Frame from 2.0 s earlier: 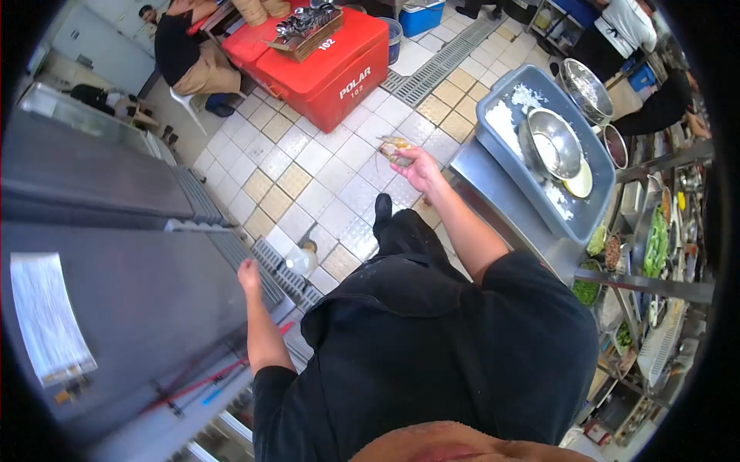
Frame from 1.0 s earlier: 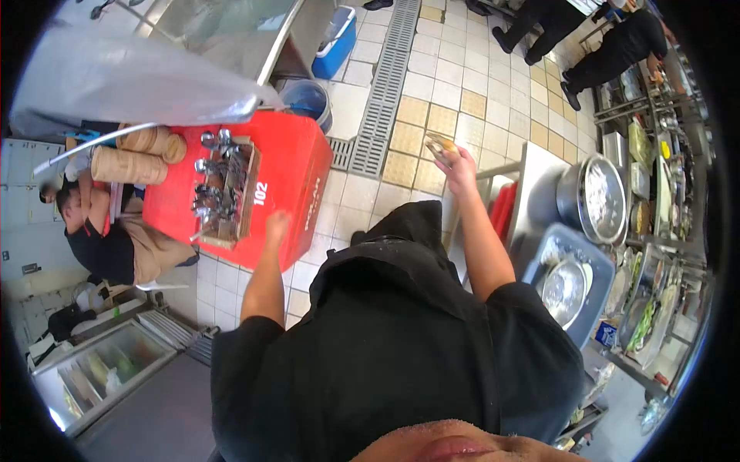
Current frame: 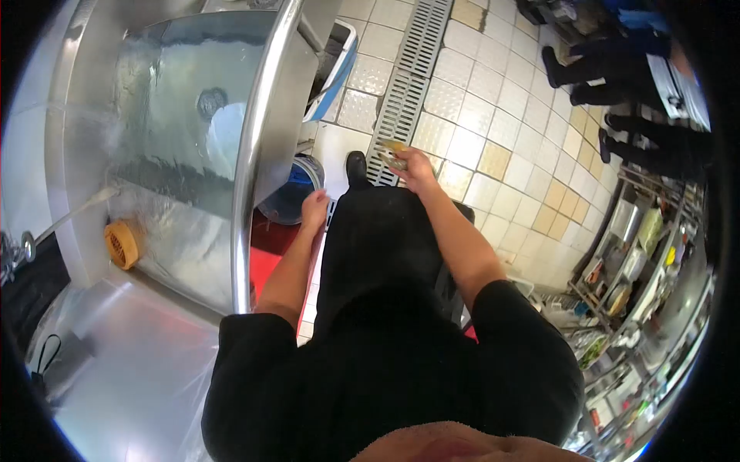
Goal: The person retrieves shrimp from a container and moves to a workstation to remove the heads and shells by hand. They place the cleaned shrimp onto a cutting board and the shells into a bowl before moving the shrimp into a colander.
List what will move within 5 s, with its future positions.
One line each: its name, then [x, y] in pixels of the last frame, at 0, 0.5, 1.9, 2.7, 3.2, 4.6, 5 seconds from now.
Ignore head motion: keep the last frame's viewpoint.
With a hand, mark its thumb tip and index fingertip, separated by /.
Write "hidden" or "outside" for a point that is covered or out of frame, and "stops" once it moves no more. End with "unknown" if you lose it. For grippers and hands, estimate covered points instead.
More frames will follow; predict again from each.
small handful of raw shrimp: [394, 154] [378, 110] hidden hidden hidden hidden hidden
left hand: [328, 196]/[325, 191] [346, 107]/[335, 97] [327, 120]/[320, 124] [315, 120]/[312, 115] [334, 127]/[331, 128] [339, 106]/[335, 103] [336, 109]/[331, 105]
right hand: [399, 151]/[397, 148] [377, 104]/[373, 106] [394, 125]/[390, 128] [385, 118]/[382, 121] [387, 116]/[383, 119] [379, 106]/[375, 109] [366, 111]/[368, 113]

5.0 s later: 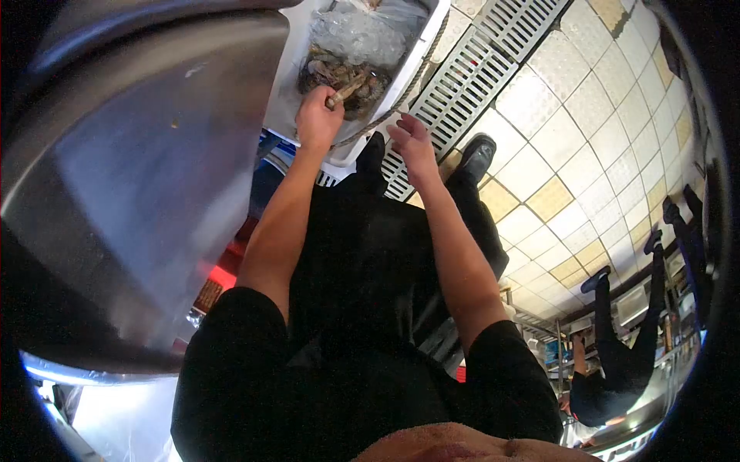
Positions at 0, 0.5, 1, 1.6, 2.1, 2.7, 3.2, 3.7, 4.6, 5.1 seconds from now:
blue and white cooler: [353, 67] [353, 38] [332, 38] [332, 38] [332, 38] hidden hidden hidden hidden hidden
pair of whole raw shrimp: [346, 91] [301, 140] [243, 317] [287, 439] [309, 421] [346, 432] [385, 436] [409, 428] [476, 426] [477, 424]
left hand: [339, 102]/[331, 93] [299, 152]/[286, 144] [258, 325]/[227, 317] [287, 442]/[281, 433] [311, 423]/[308, 418] [348, 434]/[348, 432] [384, 437]/[389, 435] [409, 430]/[414, 428] [476, 427]/[479, 426] [477, 425]/[479, 424]
right hand: [392, 126]/[398, 120] [341, 103]/[336, 99] [428, 163]/[419, 165] [570, 228]/[573, 237] [292, 361]/[294, 353] [280, 360]/[281, 358] [299, 385]/[298, 385] [371, 400]/[371, 398] [436, 419]/[436, 417] [439, 422]/[435, 422]

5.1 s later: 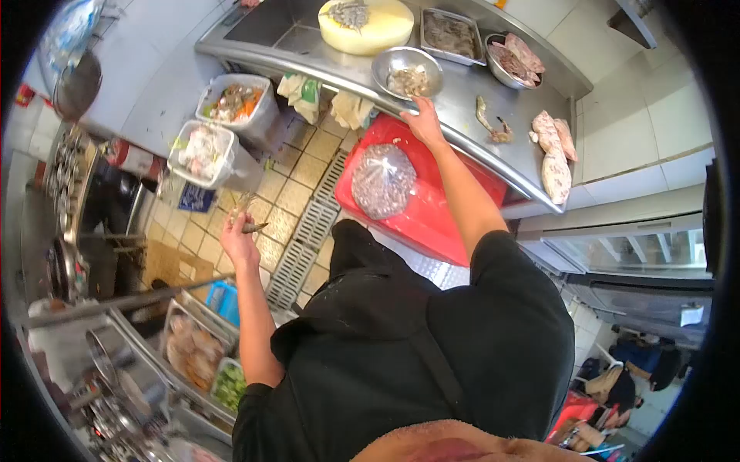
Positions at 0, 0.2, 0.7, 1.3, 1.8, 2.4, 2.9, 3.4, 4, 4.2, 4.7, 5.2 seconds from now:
pair of whole raw shrimp: [245, 215] [232, 165] [219, 111] [249, 32] [230, 46] [321, 6] [385, 27] [385, 28] [407, 25] [411, 33] [375, 32] [391, 25]
round steel colander with shrimp shells: [407, 75] [410, 75] [467, 98] [473, 112] stops
cleaver with wooden handle: hidden hidden outside outside outside outside [403, 44] [396, 30] [410, 52] [416, 59] [395, 18] [403, 42]
left hand: [239, 214]/[235, 207] [226, 160]/[224, 156] [222, 108]/[223, 106] [244, 28]/[246, 29] [227, 42]/[228, 41] [316, 5]/[317, 2] [375, 26]/[383, 25] [374, 28]/[384, 29] [400, 21]/[407, 17] [404, 27]/[409, 25] [370, 27]/[374, 25] [384, 25]/[391, 20]
right hand: [403, 113]/[414, 98] [404, 105]/[416, 99] [449, 84]/[454, 87] outside outside outside [393, 45]/[410, 49] [393, 31]/[407, 29] [397, 56]/[418, 55] [398, 62]/[422, 61] [380, 33]/[397, 19] [390, 51]/[410, 41]

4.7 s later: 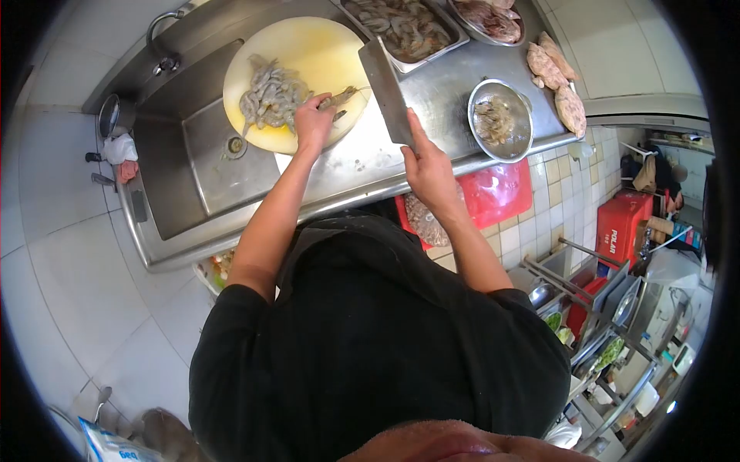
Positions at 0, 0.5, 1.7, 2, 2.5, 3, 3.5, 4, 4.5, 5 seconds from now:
pair of whole raw shrimp: [338, 102] [353, 80] [376, 103] [421, 130] [428, 128] stops
cleaver with wooden handle: [388, 97] [414, 118] [460, 157] [494, 185] [501, 218] [503, 200] [412, 136] [392, 126] [388, 127] [366, 102]
whole raw shrimp: hidden hidden hidden [542, 106] [532, 114] [509, 51] [352, 85] [348, 97] [334, 95] [303, 84]
left hand: [335, 107]/[328, 95] [352, 93]/[353, 77] [366, 107]/[382, 99] [418, 121]/[426, 117] [528, 103]/[532, 108] [496, 46]/[504, 42] [334, 104]/[351, 94] [336, 125]/[350, 120] [320, 111]/[330, 99] [297, 89]/[298, 72]
right hand: [406, 152]/[411, 112] [424, 157]/[433, 120] [463, 196]/[478, 169] [489, 220]/[506, 203] [490, 241]/[505, 235] [488, 230]/[503, 218] [429, 177]/[439, 145] [408, 157]/[412, 122] [406, 159]/[406, 119] [384, 133]/[386, 95]

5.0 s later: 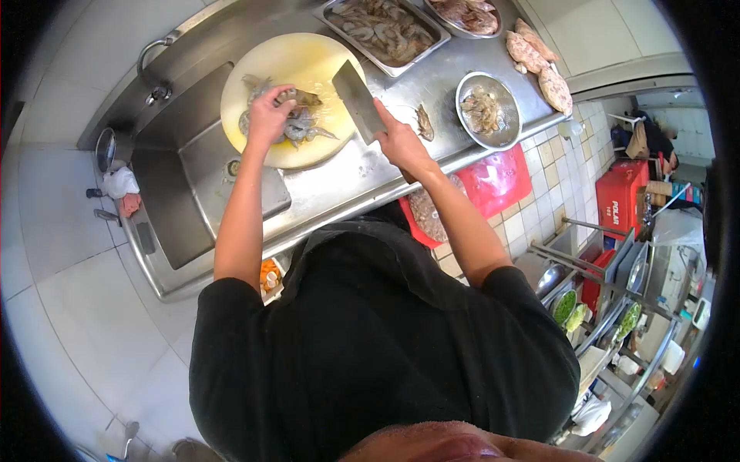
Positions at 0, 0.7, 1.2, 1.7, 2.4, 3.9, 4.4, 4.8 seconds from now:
cleaver with wooden handle: [363, 109] [380, 112] [393, 122] [486, 172] [519, 213] [515, 183] [396, 147] [395, 124]
whole raw shrimp: [301, 98] [339, 105] [342, 99] [396, 113] [392, 129] stops
whole raw shrimp: hidden hidden hidden hidden hidden [340, 84] [333, 105] [344, 110]
left hand: [295, 104]/[294, 87] [317, 115]/[316, 105] [320, 106]/[316, 100] [406, 120]/[408, 108] [472, 72]/[471, 66] [332, 98]/[330, 87] [323, 123]/[332, 104] [337, 135]/[349, 120]
right hand: [385, 137]/[382, 99] [407, 159]/[405, 118] [415, 162]/[416, 122] [481, 205]/[499, 183] [505, 238]/[521, 229] [499, 205]/[519, 191] [419, 177]/[419, 144] [417, 156]/[416, 122]

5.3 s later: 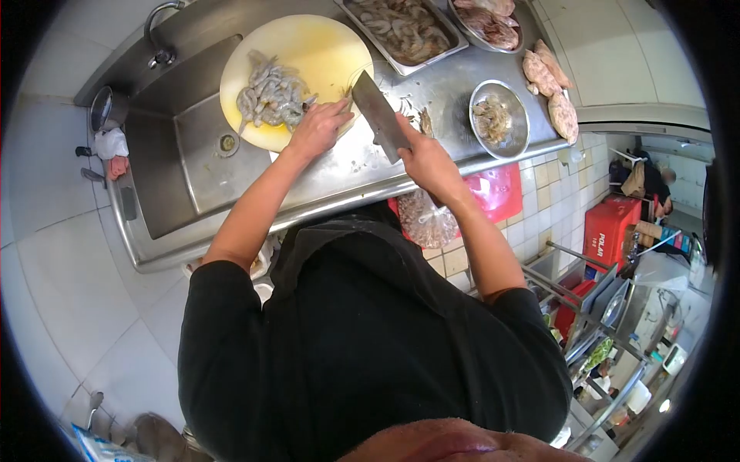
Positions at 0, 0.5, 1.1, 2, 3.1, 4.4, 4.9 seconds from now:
pair of whole raw shrimp: [424, 124] [424, 124] [424, 124] [424, 124] [425, 129] [423, 133] [494, 368]
cleaver with wooden handle: [383, 121] [378, 113] [418, 120] [433, 125] [450, 114] stops
whole raw shrimp: [393, 127] [393, 127] [393, 127] [393, 127] [397, 120] [365, 141] [464, 244]
whole raw shrimp: [345, 104] [323, 100] [342, 82] [350, 82] [402, 114] [377, 142] [477, 258]
left hand: [334, 124]/[350, 114] [311, 112]/[320, 97] [340, 98]/[344, 81] [332, 108]/[354, 88] [398, 131]/[395, 121] [368, 158]/[372, 148] [466, 267]/[469, 260]
right hand: [406, 155]/[400, 116] [404, 149]/[398, 108] [419, 150]/[432, 115] [443, 161]/[451, 136] [431, 154]/[432, 148] [416, 148]/[417, 147] [493, 369]/[500, 354]

